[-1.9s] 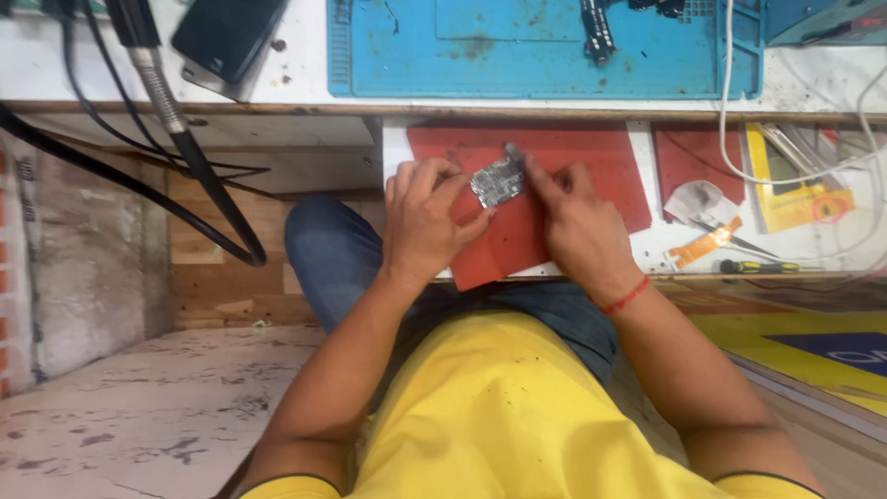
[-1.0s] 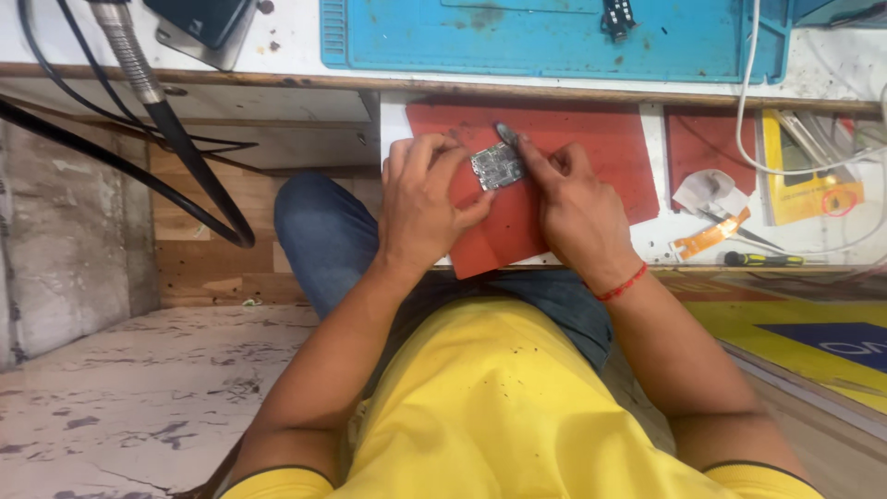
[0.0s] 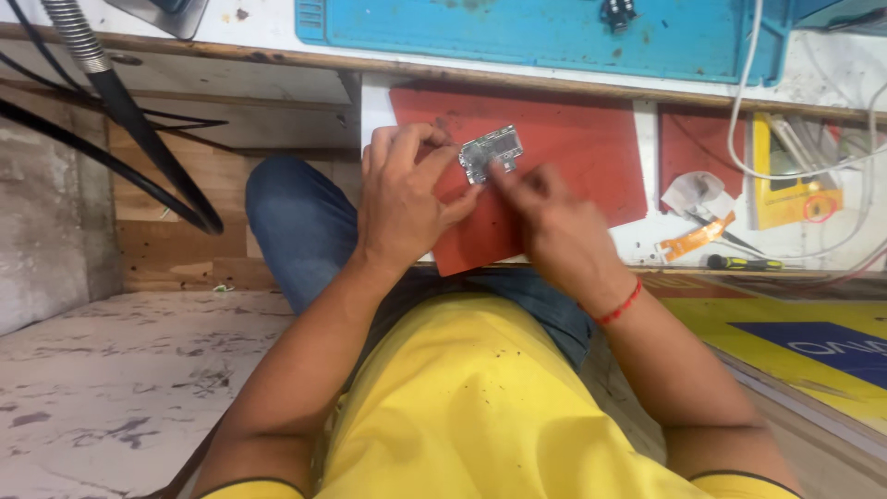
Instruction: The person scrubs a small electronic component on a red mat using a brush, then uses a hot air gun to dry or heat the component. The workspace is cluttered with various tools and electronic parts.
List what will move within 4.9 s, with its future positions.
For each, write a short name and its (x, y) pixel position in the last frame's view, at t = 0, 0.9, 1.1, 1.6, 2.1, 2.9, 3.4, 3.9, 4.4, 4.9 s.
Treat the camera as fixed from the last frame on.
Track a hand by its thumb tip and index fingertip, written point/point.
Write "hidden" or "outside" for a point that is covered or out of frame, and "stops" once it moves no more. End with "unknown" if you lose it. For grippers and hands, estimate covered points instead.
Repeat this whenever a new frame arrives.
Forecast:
small cleaning brush: (485, 161) (499, 152) (510, 133) (511, 136) (499, 154) (479, 193) (485, 184) (490, 195) (485, 185) (495, 170)
small silver circuit board: (491, 152) (491, 155) (487, 167) (487, 165) (487, 172) (492, 174) (491, 177) (489, 186) (486, 182) (485, 180)
left hand: (471, 194)/(458, 153) (474, 194)/(461, 152) (473, 200)/(458, 158) (473, 196)/(461, 144) (478, 208)/(461, 164) (473, 207)/(457, 166) (476, 214)/(452, 161) (475, 217)/(447, 170) (473, 218)/(448, 178) (472, 209)/(448, 171)
right hand: (538, 212)/(499, 164) (545, 202)/(505, 155) (545, 187)/(517, 141) (554, 194)/(523, 138) (541, 213)/(507, 159) (536, 223)/(495, 172) (536, 224)/(502, 176) (531, 234)/(500, 183) stops

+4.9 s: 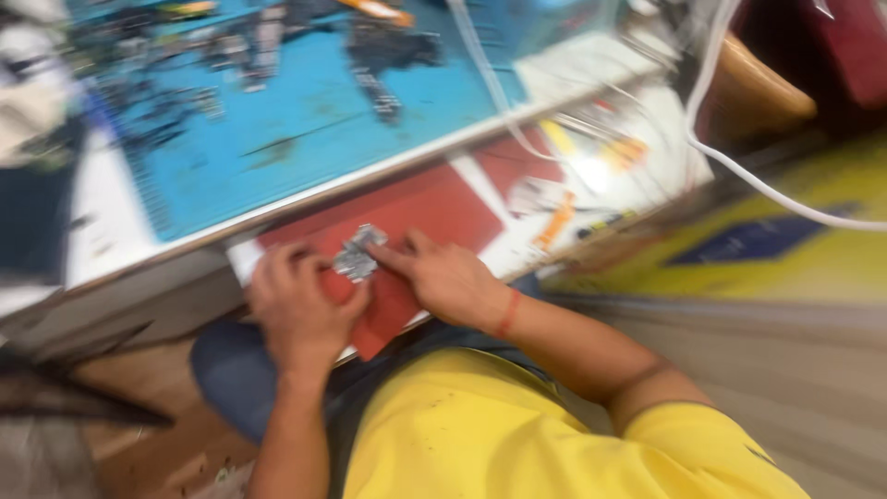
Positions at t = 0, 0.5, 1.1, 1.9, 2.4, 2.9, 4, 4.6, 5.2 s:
small cleaning brush: (363, 244) (370, 238) (358, 238) (345, 269) (352, 261) (364, 267) (361, 264) (362, 257) (362, 243)
left hand: (362, 282)/(324, 263) (365, 282)/(330, 263) (361, 284)/(320, 263) (352, 283)/(314, 264) (352, 282)/(314, 263) (351, 286)/(307, 257) (356, 296)/(317, 276) stops

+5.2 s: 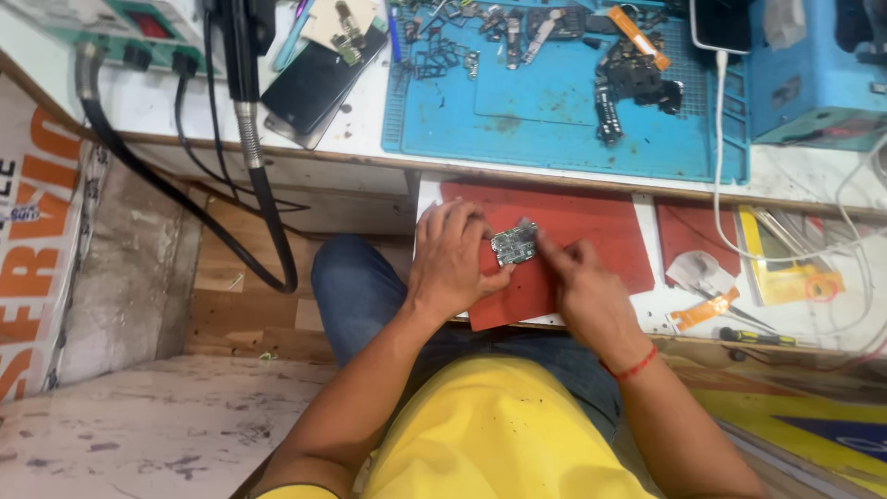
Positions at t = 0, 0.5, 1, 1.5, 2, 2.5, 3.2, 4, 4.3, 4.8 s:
small cleaning brush: (532, 231) (530, 229) (533, 220) (533, 220) (528, 225) (532, 225) (538, 222) (526, 235) (512, 241) (518, 238)
right hand: (566, 281)/(536, 240) (560, 281)/(533, 243) (564, 276)/(536, 239) (563, 278)/(536, 238) (565, 281)/(534, 241) (566, 282)/(534, 241) (570, 283)/(543, 237) (564, 285)/(534, 244) (544, 288)/(522, 243) (557, 276)/(525, 236)

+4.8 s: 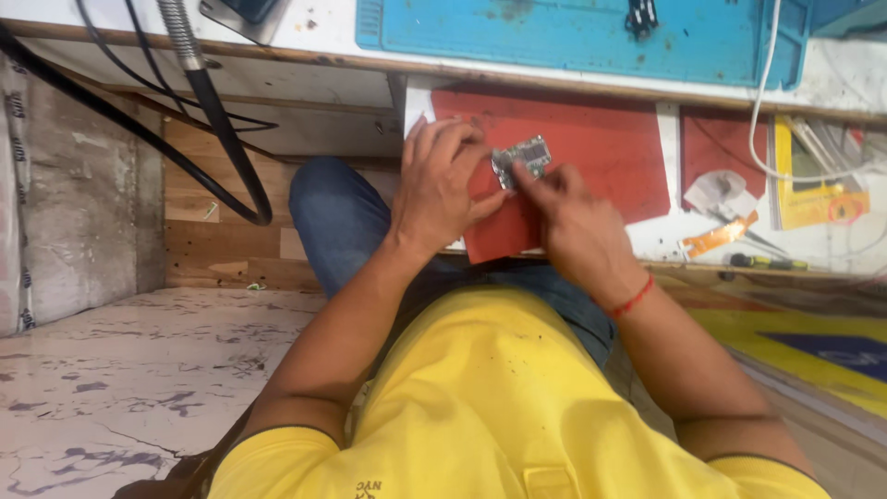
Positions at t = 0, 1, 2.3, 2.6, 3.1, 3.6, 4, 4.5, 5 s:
small cleaning brush: (510, 165) (528, 159) (528, 137) (544, 167) (534, 177) (517, 173) (549, 142) (540, 121) (535, 131)
left hand: (497, 196)/(483, 150) (504, 193)/(489, 150) (501, 191)/(485, 149) (511, 192)/(502, 149) (506, 196)/(490, 160) (511, 192)/(498, 154) (511, 193)/(497, 146) (502, 185)/(482, 146) (501, 196)/(478, 161)
right hand: (553, 208)/(518, 162) (572, 211)/(535, 159) (571, 198)/(542, 149) (554, 222)/(545, 181) (564, 222)/(534, 166) (568, 217)/(530, 167) (576, 205)/(554, 149) (573, 191)/(541, 143) (569, 202)/(536, 155)

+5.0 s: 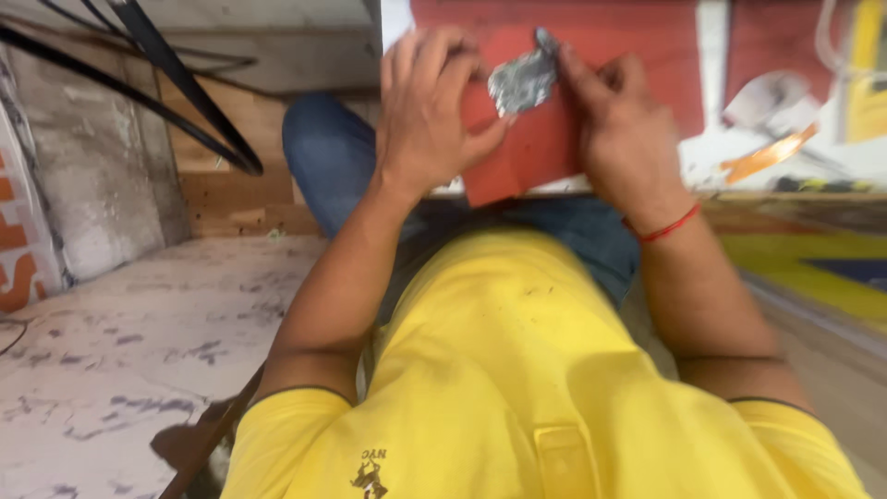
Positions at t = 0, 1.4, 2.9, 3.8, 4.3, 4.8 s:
small cleaning brush: (549, 44) (514, 106) (545, 50) (544, 34) (545, 30) (533, 44)
small silver circuit board: (521, 83) (526, 87) (524, 83) (520, 69) (515, 72) (516, 64)
left hand: (509, 128)/(480, 87) (504, 133)/(480, 91) (509, 120)/(493, 74) (506, 117)/(489, 67) (504, 112)/(476, 71) (504, 106)/(479, 55)
right hand: (589, 132)/(550, 76) (576, 152)/(534, 94) (586, 117)/(557, 63) (575, 116)/(553, 57) (580, 108)/(556, 48) (581, 125)/(547, 63)

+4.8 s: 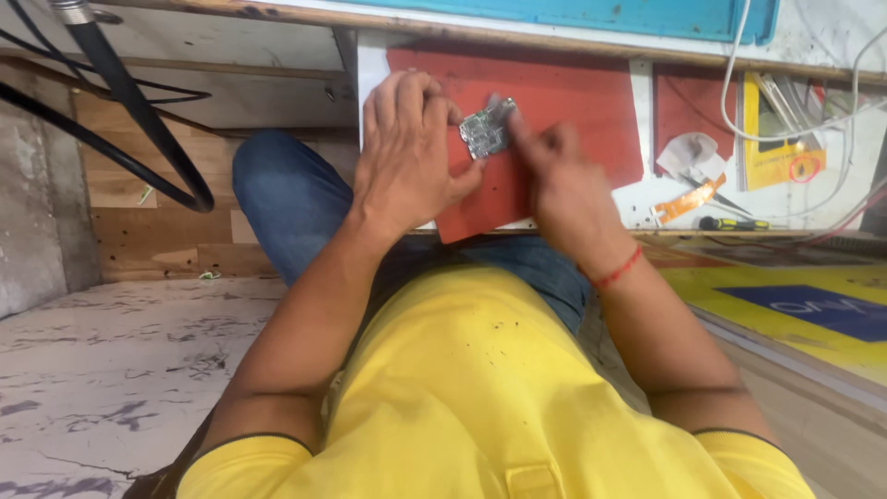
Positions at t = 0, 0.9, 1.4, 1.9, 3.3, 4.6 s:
small cleaning brush: (502, 112) (504, 112) (514, 125) (511, 120) (484, 141) (502, 115)
right hand: (547, 184)/(514, 129) (544, 174)/(518, 122) (553, 188)/(523, 132) (553, 177)/(523, 131) (524, 184)/(490, 136) (548, 177)/(515, 126)

